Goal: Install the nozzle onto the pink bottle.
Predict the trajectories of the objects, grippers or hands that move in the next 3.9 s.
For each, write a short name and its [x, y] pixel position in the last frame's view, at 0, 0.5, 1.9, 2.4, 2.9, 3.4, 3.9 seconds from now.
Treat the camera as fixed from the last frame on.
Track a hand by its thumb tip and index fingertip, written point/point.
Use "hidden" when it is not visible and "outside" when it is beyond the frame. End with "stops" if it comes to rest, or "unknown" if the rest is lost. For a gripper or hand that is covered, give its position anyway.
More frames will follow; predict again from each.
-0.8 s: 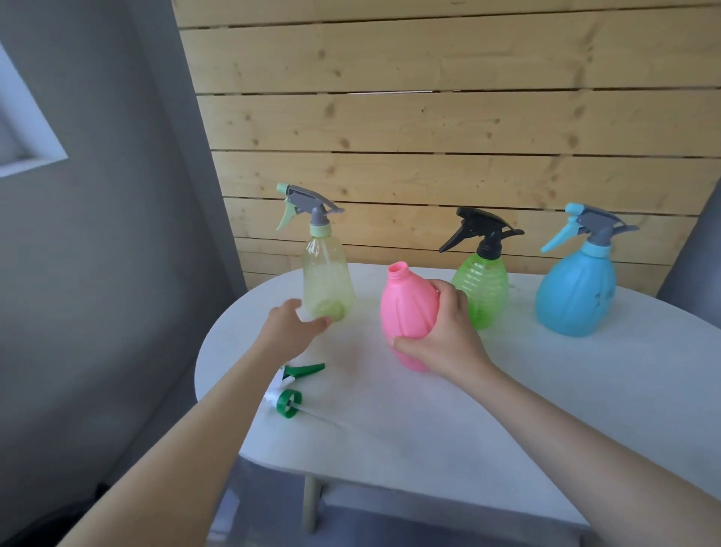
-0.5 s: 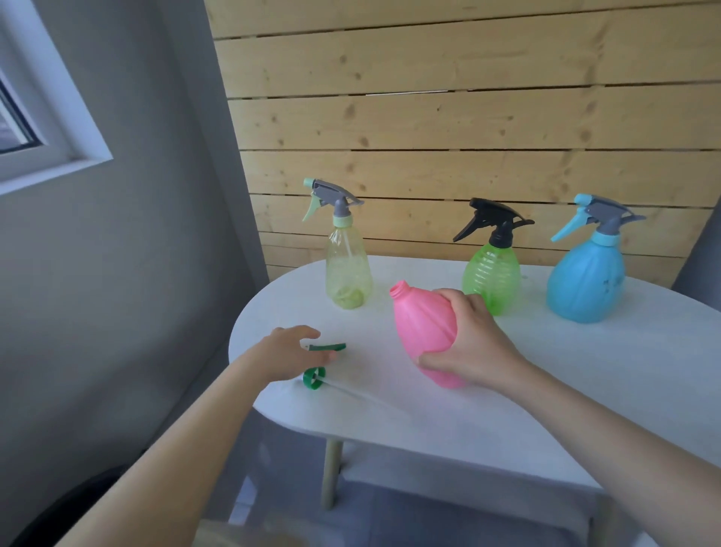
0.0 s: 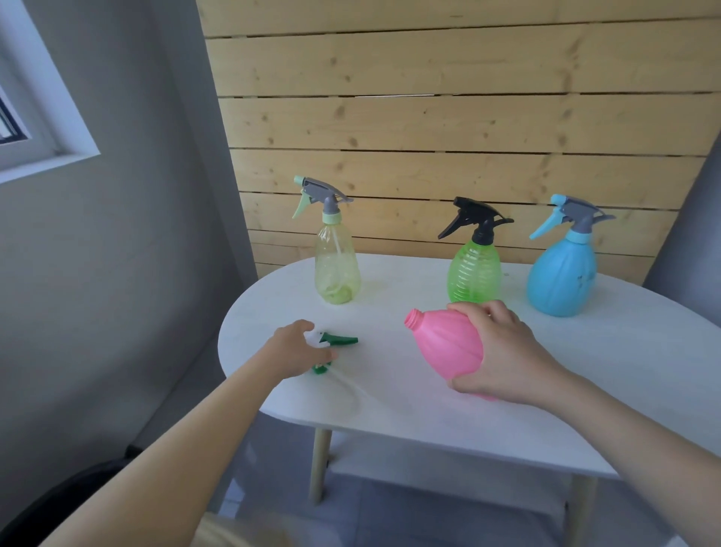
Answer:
pink plastic bottle: [453, 346] [498, 349] [492, 351] [489, 367] [462, 330] [463, 326] [456, 321]
white and green spray nozzle: [320, 345] [342, 312] [375, 287] [411, 296] [374, 282] [376, 277] [371, 274]
left hand: [337, 351]/[312, 322] [369, 320]/[341, 307] [412, 307]/[385, 294] [440, 333]/[428, 302] [406, 300]/[402, 289] [407, 296]/[400, 276] [403, 294]/[390, 264]
right hand: [450, 380]/[445, 304] [500, 387]/[489, 307] [492, 390]/[482, 306] [486, 383]/[465, 318] [494, 334]/[483, 289] [502, 298]/[468, 304] [490, 315]/[477, 297]

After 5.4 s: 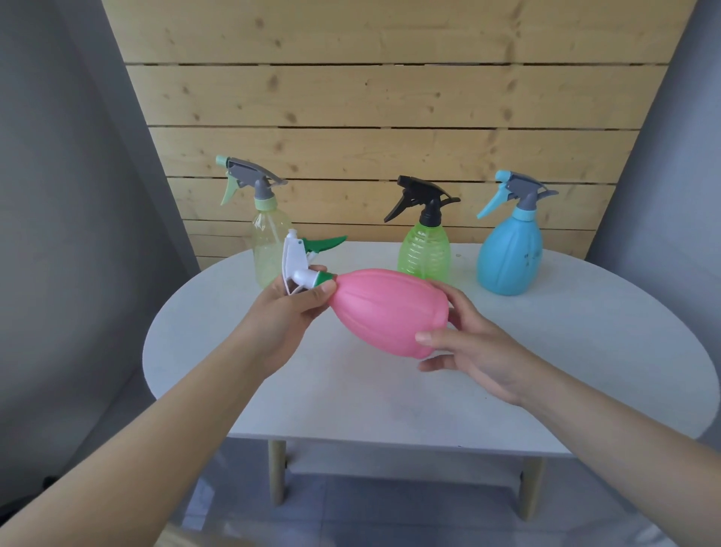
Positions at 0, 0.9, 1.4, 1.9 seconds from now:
pink plastic bottle: [390, 311] [386, 298] [351, 268] [346, 257]
white and green spray nozzle: [301, 262] [319, 223] [337, 197] [328, 195]
left hand: [333, 287]/[331, 269] [370, 276]/[367, 239] [380, 266]/[332, 221] [371, 247]/[318, 221]
right hand: [415, 332]/[414, 286] [427, 284]/[382, 330] [414, 290]/[402, 303] [420, 287]/[408, 301]

